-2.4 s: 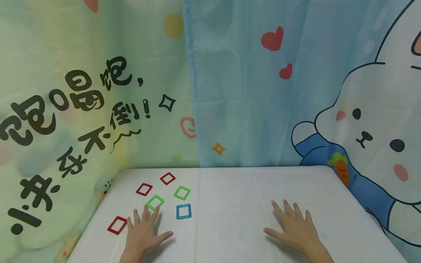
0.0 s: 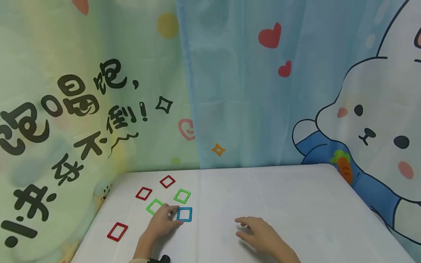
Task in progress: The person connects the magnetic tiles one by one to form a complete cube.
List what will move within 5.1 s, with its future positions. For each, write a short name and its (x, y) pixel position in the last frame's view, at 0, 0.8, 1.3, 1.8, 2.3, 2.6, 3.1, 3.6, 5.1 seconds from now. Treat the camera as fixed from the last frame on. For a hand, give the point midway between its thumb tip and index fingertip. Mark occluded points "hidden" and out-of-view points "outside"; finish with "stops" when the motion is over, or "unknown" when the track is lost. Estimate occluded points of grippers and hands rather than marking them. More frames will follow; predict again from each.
blue square magnetic tile: (184, 214) (197, 218) (210, 220) (217, 221) (219, 222) stops
left hand: (197, 210) (208, 213) (220, 215) (227, 216) (229, 216) (229, 217) (217, 215) (199, 201) (193, 190)
right hand: (247, 222) (245, 220) (245, 220) (245, 218) (245, 209) (236, 198) (234, 212) (236, 218) (237, 218)

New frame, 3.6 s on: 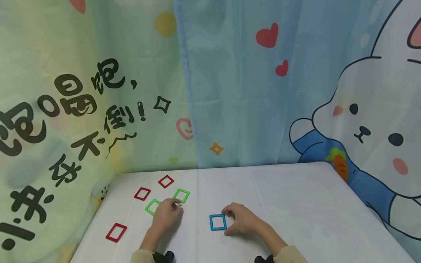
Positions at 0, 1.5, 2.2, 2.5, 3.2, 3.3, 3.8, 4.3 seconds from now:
green square magnetic tile: (182, 196) (182, 196) (194, 200) (204, 203) (215, 209) stops
left hand: (198, 201) (192, 190) (205, 195) (214, 197) (224, 201) (225, 201) stops
right hand: (235, 217) (236, 216) (236, 217) (236, 216) (236, 216) (236, 216) (236, 217) (235, 207)

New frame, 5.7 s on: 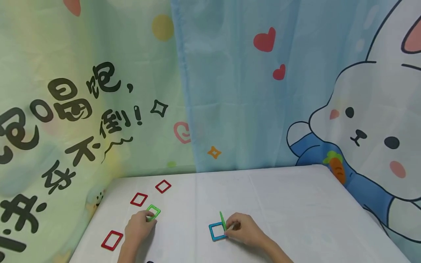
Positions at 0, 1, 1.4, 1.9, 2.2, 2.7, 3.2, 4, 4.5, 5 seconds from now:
green square magnetic tile: (153, 213) (152, 209) (151, 209) (165, 211) (176, 214) (192, 214) (206, 216) (215, 218) stops
left hand: (172, 213) (165, 205) (164, 203) (178, 205) (187, 206) (203, 206) (215, 206) (223, 208) stops

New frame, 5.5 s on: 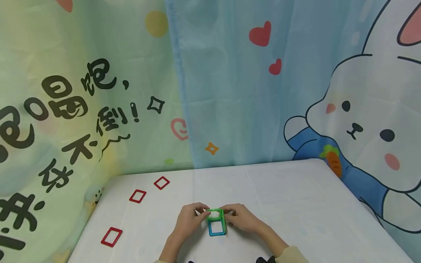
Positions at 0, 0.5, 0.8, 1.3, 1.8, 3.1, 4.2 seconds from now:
green square magnetic tile: (224, 221) (223, 222) (222, 222) (220, 223) (217, 227) stops
red and green square magnetic tile: (112, 237) (112, 237) (112, 237) (112, 237) (113, 234) (129, 227) (178, 207)
left hand: (224, 205) (214, 207) (199, 211) (164, 223) (137, 226) (144, 217) (189, 198)
right hand: (232, 208) (235, 209) (235, 210) (235, 212) (234, 216) (232, 219) (231, 220)

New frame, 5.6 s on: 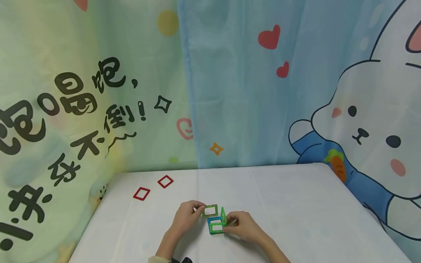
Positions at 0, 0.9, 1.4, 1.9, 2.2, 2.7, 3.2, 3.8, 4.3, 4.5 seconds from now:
left hand: (220, 201) (222, 204) (223, 204) (221, 206) (224, 215) (223, 220) (211, 219) (188, 210) (161, 199) (159, 197)
right hand: (235, 220) (235, 220) (235, 209) (232, 209) (231, 210) stops

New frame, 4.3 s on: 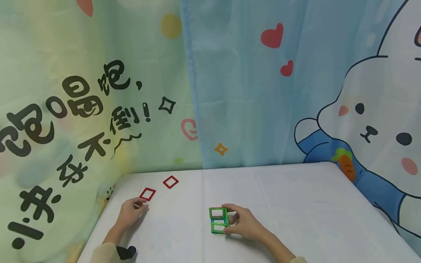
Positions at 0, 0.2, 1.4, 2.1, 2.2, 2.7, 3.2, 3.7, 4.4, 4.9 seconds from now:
red and green square magnetic tile: (147, 194) (147, 194) (151, 193) (147, 196) (146, 196) (145, 196) (157, 201) (174, 212) (191, 217) (200, 220)
left hand: (166, 200) (165, 198) (170, 195) (168, 196) (167, 196) (164, 188) (175, 193) (190, 203) (207, 207) (215, 210)

